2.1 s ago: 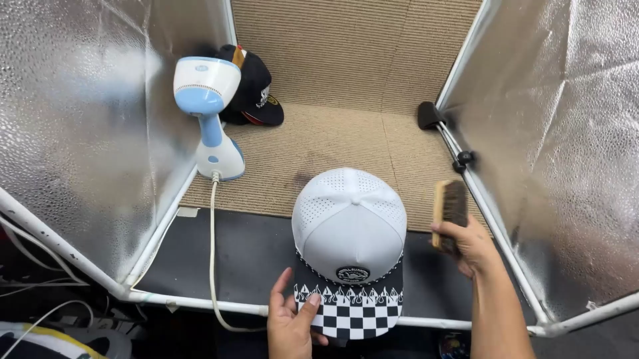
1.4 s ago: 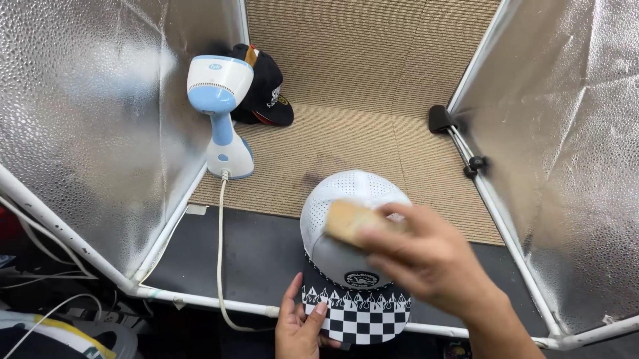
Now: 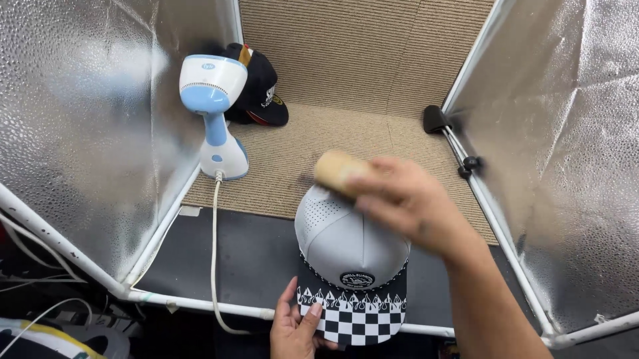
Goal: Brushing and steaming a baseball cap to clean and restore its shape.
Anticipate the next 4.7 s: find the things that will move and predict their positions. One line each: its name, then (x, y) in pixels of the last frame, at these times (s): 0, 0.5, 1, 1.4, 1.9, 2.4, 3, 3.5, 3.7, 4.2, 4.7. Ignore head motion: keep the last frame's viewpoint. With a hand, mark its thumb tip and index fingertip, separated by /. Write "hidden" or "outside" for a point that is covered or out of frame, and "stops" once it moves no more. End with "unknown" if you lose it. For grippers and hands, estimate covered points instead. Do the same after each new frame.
wooden bristle brush: (349, 177) (412, 210) (373, 174) (383, 156) (409, 203) (393, 198) (354, 182) (401, 174) (369, 197) (361, 177) (288, 208)
left hand: (318, 305)/(294, 279) (315, 303)/(297, 283) (319, 302)/(303, 284) (321, 303)/(303, 286) (317, 303)/(305, 290) (316, 303)/(305, 290) (316, 305)/(302, 291) (318, 300)/(297, 283) (319, 298)/(299, 274) (401, 193)/(359, 171) (292, 203)/(287, 211)
right hand: (361, 207)/(349, 185) (389, 197)/(389, 203) (379, 170)/(368, 159) (389, 161)/(389, 148) (381, 184)/(382, 199) (403, 205)/(405, 181) (365, 197)/(364, 173) (410, 187)/(412, 155) (366, 226)/(389, 179) (355, 235)/(388, 189) (343, 267)/(368, 211)

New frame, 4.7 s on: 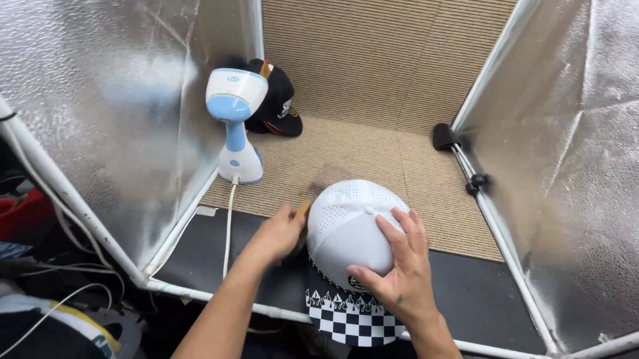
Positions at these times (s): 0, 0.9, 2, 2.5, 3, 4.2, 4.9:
wooden bristle brush: (301, 214) (328, 183) (323, 173) (318, 192) (351, 177) (296, 225) (382, 258)
left hand: (304, 210)/(298, 218) (328, 196)/(323, 187) (317, 173)/(315, 167) (344, 180)/(337, 191) (342, 174)/(348, 179) (298, 245)/(286, 224) (379, 290)/(379, 256)
right hand: (351, 271)/(376, 220) (351, 268)/(386, 224) (349, 271)/(383, 224) (352, 270)/(385, 230) (356, 271)/(398, 230) (382, 198)/(392, 196) (350, 188)/(344, 184)

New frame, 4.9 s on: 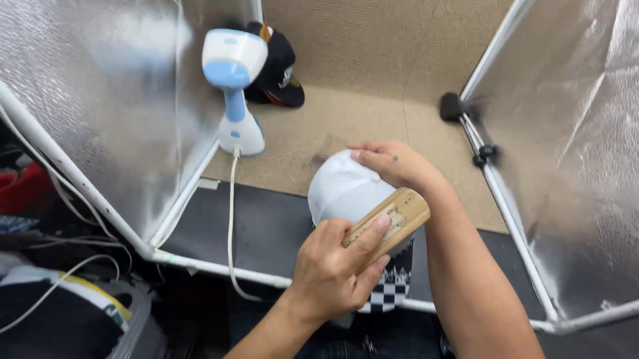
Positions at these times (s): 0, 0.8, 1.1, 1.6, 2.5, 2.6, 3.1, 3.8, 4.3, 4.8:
wooden bristle brush: (387, 224) (310, 209) (387, 211) (303, 190) (323, 239) (296, 219) (343, 229) (353, 181) (409, 147) (383, 216)
left hand: (384, 256)/(384, 222) (307, 237)/(283, 199) (374, 236)/(368, 195) (302, 216)/(281, 182) (302, 238)/(312, 218) (280, 230)/(282, 203) (312, 239)/(323, 205) (351, 208)/(337, 162) (337, 150)/(361, 150) (354, 164)/(362, 159)
right hand: (355, 155)/(349, 152) (355, 154)/(348, 151) (355, 157)/(346, 152) (359, 154)/(351, 150) (357, 153)/(354, 150) (356, 151)/(354, 148) (358, 155)/(350, 151) (412, 153)/(401, 135) (409, 167)/(422, 133) (389, 244)/(400, 206)

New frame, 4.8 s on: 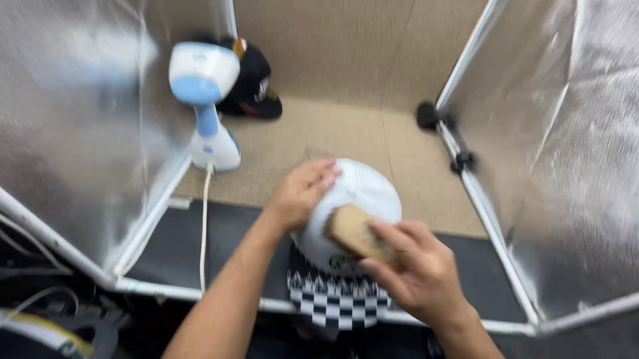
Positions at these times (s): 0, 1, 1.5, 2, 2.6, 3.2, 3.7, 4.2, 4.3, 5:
white cap with checkered brim: (344, 241) (350, 237) (351, 235) (351, 236) (351, 236) (352, 237) (350, 237) (351, 215) (347, 189) (342, 176)
wooden bristle brush: (359, 234) (376, 241) (357, 289) (422, 264) (411, 228) (413, 226) (441, 206) (453, 196) stops
left hand: (330, 180)/(339, 174) (330, 183)/(340, 174) (331, 182)/(340, 175) (331, 182)/(341, 175) (332, 179)/(341, 172) (331, 177)/(338, 171) (319, 170)/(321, 161) (308, 154)/(301, 150) (311, 126)/(300, 125) (313, 120)/(305, 127)
right hand: (367, 263)/(376, 224) (385, 260)/(399, 222) (369, 312)/(368, 278) (431, 289)/(431, 259) (410, 212)/(406, 212) (397, 196)/(389, 208) (456, 196)/(468, 195) (395, 162)/(377, 157) (391, 133)/(369, 133) (367, 125)/(364, 134)

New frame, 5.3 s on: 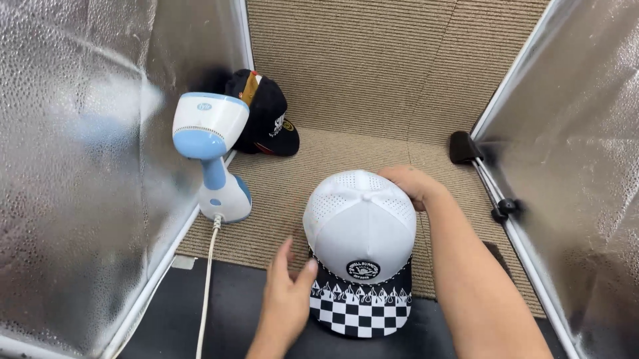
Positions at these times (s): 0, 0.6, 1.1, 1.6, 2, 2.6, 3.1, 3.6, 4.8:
white cap with checkered brim: (359, 249) (365, 250) (361, 253) (358, 252) (355, 247) (364, 243) (361, 237) (363, 235) (360, 230)
white and blue handheld steamer: (212, 158) (212, 158) (212, 158) (212, 158) (215, 162) (288, 141) (319, 127) (360, 130) (327, 131)
left hand: (311, 264)/(289, 239) (325, 290)/(309, 261) (320, 287)/(304, 259) (320, 287)/(305, 259) (238, 166)/(204, 164) (309, 151)/(297, 126) (342, 149)/(343, 138) (386, 156)/(387, 139) (354, 150)/(354, 139)
right hand: (375, 185)/(385, 188) (369, 193)/(371, 199) (376, 183)/(373, 187) (322, 166)/(323, 179) (364, 231)/(365, 206) (360, 260)/(372, 216) stops

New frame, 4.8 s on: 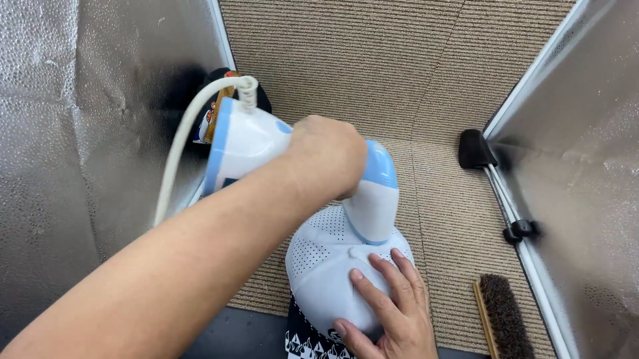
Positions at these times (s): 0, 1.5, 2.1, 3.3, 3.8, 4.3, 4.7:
white cap with checkered brim: (343, 282) (343, 285) (342, 284) (347, 278) (343, 292) (339, 292) (337, 296)
white and blue handheld steamer: (305, 165) (300, 165) (312, 165) (315, 156) (246, 179) (223, 205) (228, 208)
left hand: (337, 187)/(339, 168) (330, 190)/(338, 167) (341, 194)/(346, 163) (331, 174)/(337, 166) (286, 196)/(290, 180) (259, 196)/(269, 184) (260, 194)/(272, 184)
right hand: (337, 324)/(356, 274) (338, 326)/(356, 277) (338, 327)/(355, 276) (338, 322)/(358, 276) (341, 325)/(357, 277) (339, 258)/(350, 226) (331, 266)/(349, 211)

